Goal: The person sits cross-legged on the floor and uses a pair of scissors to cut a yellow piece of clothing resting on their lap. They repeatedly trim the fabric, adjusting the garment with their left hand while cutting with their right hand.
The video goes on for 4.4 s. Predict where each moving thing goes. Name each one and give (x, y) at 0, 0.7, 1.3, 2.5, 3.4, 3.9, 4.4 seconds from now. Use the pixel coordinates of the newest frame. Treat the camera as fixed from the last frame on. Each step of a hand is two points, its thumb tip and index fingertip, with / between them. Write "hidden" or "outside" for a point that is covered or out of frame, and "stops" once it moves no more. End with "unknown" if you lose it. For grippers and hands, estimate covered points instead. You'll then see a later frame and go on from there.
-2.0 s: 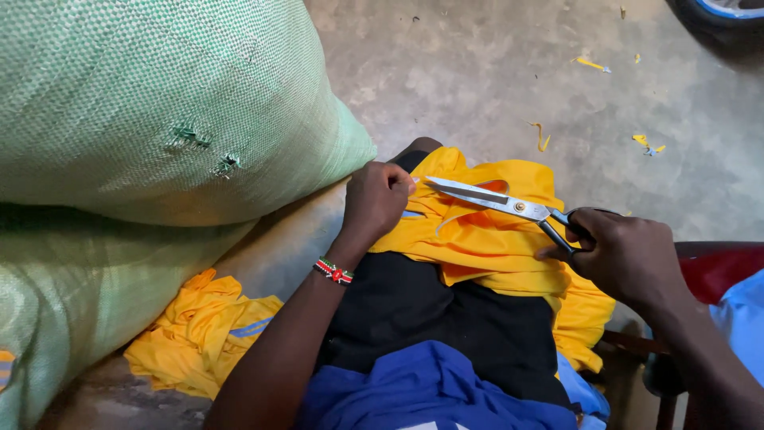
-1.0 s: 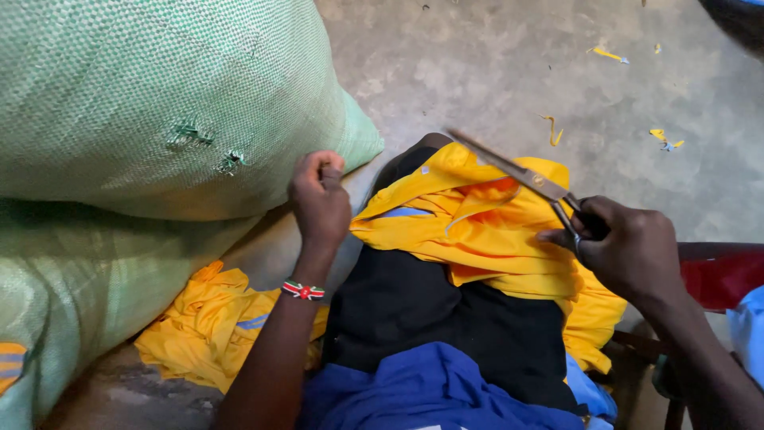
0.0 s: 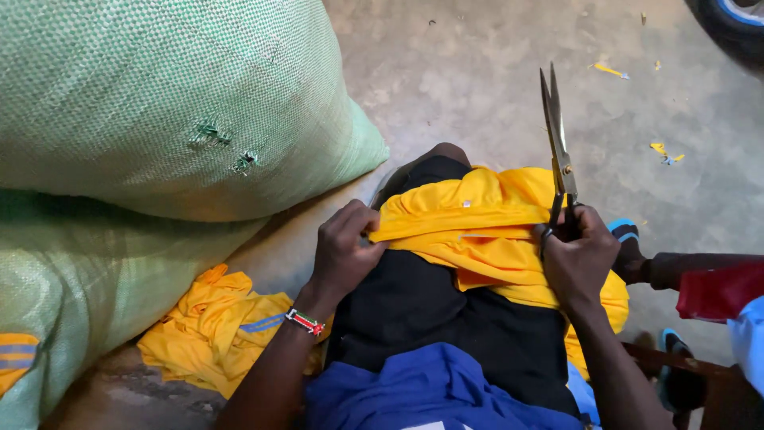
large metal scissors with black handles: (563, 171) (556, 162) (557, 162) (530, 166) stops
left hand: (390, 230)/(378, 228) (396, 205)/(399, 202) (393, 243)/(380, 185) (385, 225)/(370, 192) (330, 203)/(327, 186) (380, 160)/(389, 145) (421, 150)/(412, 130)
right hand: (542, 231)/(558, 226) (535, 223)/(553, 219) (541, 220)/(556, 217) (524, 227)/(538, 217) (549, 221)/(549, 212) (533, 216)/(544, 220) (529, 213)/(542, 215)

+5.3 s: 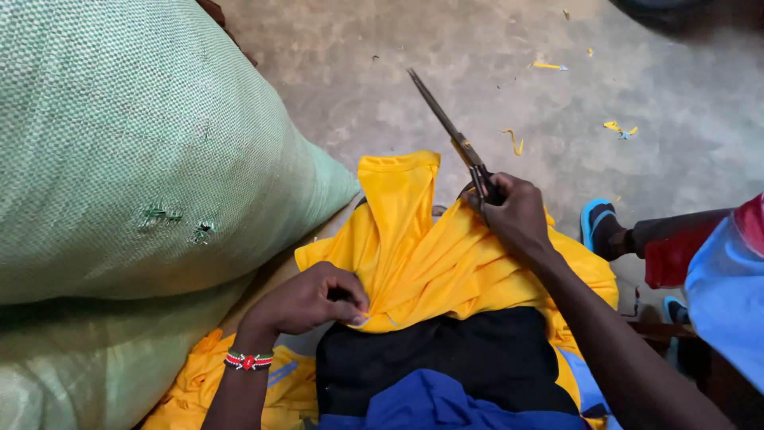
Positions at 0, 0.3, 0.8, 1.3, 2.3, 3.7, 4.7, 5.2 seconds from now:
large metal scissors with black handles: (464, 148) (448, 141) (428, 150) (438, 157) (435, 163) (488, 183) (487, 173) (495, 195)
left hand: (364, 320)/(361, 317) (378, 341)/(372, 303) (409, 226)/(405, 151) (356, 192)/(369, 158) (410, 217)/(416, 203) (399, 176)/(399, 174) (410, 183)/(416, 179) (409, 182)/(411, 182)
right hand: (467, 201)/(480, 201) (448, 198)/(452, 199) (426, 219)/(439, 207) (434, 224)/(450, 219) (433, 224)/(441, 221) (504, 235)/(511, 228) (500, 223)/(510, 221) (520, 242)/(542, 235)

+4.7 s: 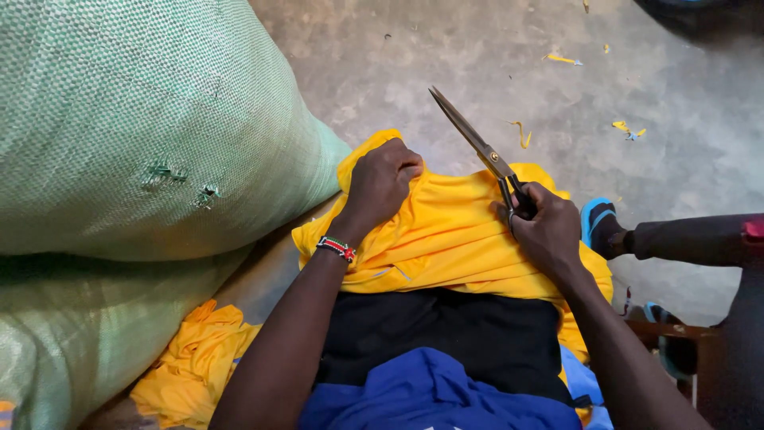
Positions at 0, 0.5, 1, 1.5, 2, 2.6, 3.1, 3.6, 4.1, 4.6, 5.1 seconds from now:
large metal scissors with black handles: (493, 159) (501, 181) (511, 199) (503, 197) (499, 193) (485, 190) (512, 147) (586, 142) (531, 163) (496, 170) (509, 156)
yellow shirt: (454, 236) (458, 237) (459, 241) (459, 240) (458, 238) (453, 236) (464, 240) (471, 238) (463, 238) (453, 238) (451, 232)
left hand: (416, 167)/(421, 162) (415, 165)/(417, 165) (411, 163)/(415, 165) (411, 163)/(415, 161) (405, 158)/(405, 156) (396, 152)/(396, 154) (325, 171)/(325, 191) (430, 128)/(429, 129) (353, 227)/(361, 211) (345, 189)/(340, 220) (351, 172)/(338, 163)
right hand: (503, 210)/(514, 208) (523, 229)/(546, 223) (531, 255)/(567, 236) (522, 250)/(563, 234) (512, 251)/(558, 232) (513, 235)/(536, 221) (519, 206)/(541, 194) (560, 214)/(587, 206) (530, 227)/(555, 234) (501, 226)/(520, 227) (508, 212)/(528, 218)

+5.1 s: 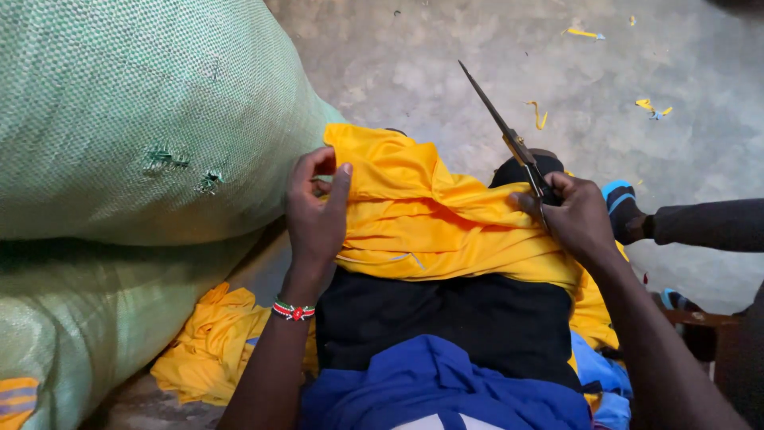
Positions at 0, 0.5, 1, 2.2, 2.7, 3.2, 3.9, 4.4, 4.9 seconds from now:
large metal scissors with black handles: (517, 143) (515, 155) (534, 129) (539, 126) (459, 178) (566, 156) (514, 172) (474, 194) (480, 189)
yellow shirt: (454, 225) (477, 233) (491, 194) (486, 215) (487, 212) (500, 221) (474, 221) (447, 233) (465, 226)
left hand: (348, 164)/(336, 154) (406, 216)/(409, 194) (456, 243)/(445, 228) (377, 171)/(362, 172) (378, 165)/(377, 161) (420, 182)/(420, 184) (382, 173)/(426, 172) (359, 235)/(359, 224) (398, 216)/(395, 197)
right hand: (515, 203)/(537, 210) (507, 233)/(534, 214) (526, 190)/(532, 190) (517, 187)/(540, 190) (474, 248)/(484, 228) (552, 207)/(556, 203) (525, 237)/(553, 235) (540, 231)/(551, 217) (518, 236)/(539, 225)

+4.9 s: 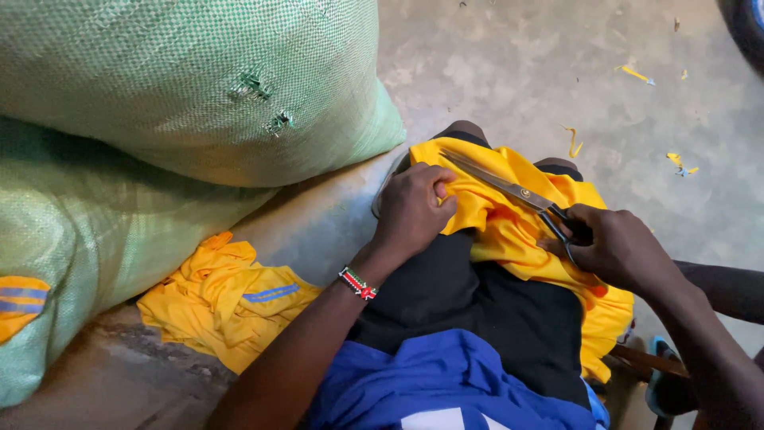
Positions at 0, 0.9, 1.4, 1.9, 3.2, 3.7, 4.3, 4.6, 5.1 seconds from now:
large metal scissors with black handles: (525, 195) (524, 192) (583, 197) (529, 203) (534, 192) (525, 201) (516, 208) (513, 206) (543, 194)
left hand: (449, 200)/(451, 181) (421, 191)/(427, 188) (427, 181)/(428, 177) (426, 180)/(431, 173) (413, 179)/(418, 174) (424, 179)/(426, 176) (421, 183)/(423, 180) (423, 184)/(427, 181) (376, 184)/(372, 169)
right hand: (553, 248)/(575, 242) (548, 251)/(580, 240) (604, 268)/(661, 256) (559, 266)/(604, 243) (609, 243)/(617, 233) (580, 259)/(612, 236) (586, 259)/(600, 246) (594, 252)/(598, 242) (580, 256)/(626, 241)

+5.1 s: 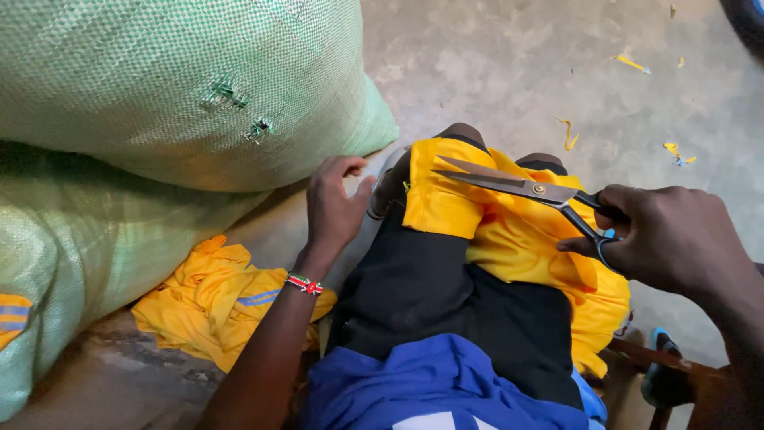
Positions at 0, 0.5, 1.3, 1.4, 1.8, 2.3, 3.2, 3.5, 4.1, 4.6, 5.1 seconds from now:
large metal scissors with black handles: (538, 189) (540, 200) (532, 192) (529, 190) (541, 194) (515, 183) (527, 179) (527, 196) (521, 195) (508, 164) (540, 131)
left hand: (369, 183)/(364, 168) (420, 192)/(424, 181) (411, 187)/(418, 175) (410, 187)/(423, 175) (417, 186)/(417, 185) (421, 175)/(422, 167) (414, 198)/(418, 179) (414, 190)/(422, 177) (409, 184)/(414, 177) (418, 211)/(404, 215) (454, 173)/(490, 131)
right hand: (577, 252)/(623, 235) (590, 257)/(622, 242) (580, 253)/(625, 231) (585, 244)/(619, 227) (584, 259)/(630, 239) (587, 236)/(608, 206) (582, 237)/(616, 221) (592, 247)/(622, 232) (598, 243)/(611, 226) (515, 232)/(552, 237) (503, 218)/(531, 216)

